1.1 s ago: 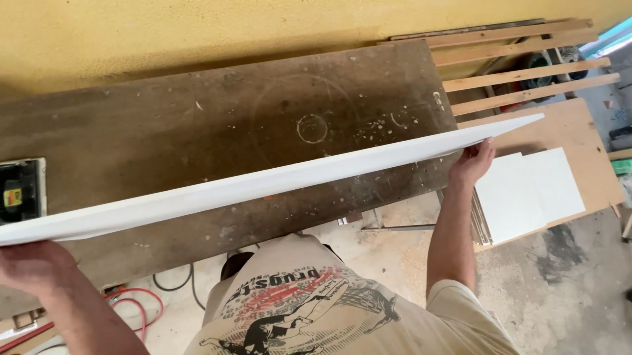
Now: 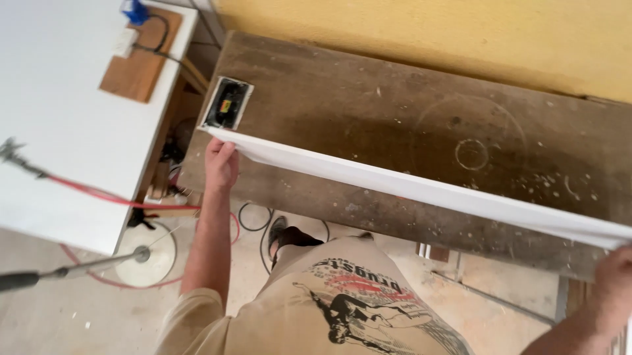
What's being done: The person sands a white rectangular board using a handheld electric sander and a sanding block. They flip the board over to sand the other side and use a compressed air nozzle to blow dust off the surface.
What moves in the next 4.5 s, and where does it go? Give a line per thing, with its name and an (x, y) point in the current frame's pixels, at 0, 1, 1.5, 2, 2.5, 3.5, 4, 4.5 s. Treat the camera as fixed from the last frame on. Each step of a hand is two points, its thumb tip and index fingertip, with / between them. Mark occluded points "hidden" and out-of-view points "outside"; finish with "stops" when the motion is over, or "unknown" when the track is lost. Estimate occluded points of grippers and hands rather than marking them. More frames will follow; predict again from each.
long white board: (425, 191) (421, 184) (416, 182) (410, 178) (403, 174) (339, 154) (307, 148) (294, 140)
right hand: outside/(617, 261) (349, 173)/(350, 151) outside outside (318, 164)/(320, 138) (205, 147)/(197, 137) (265, 145)/(285, 137) (251, 141)/(281, 131)

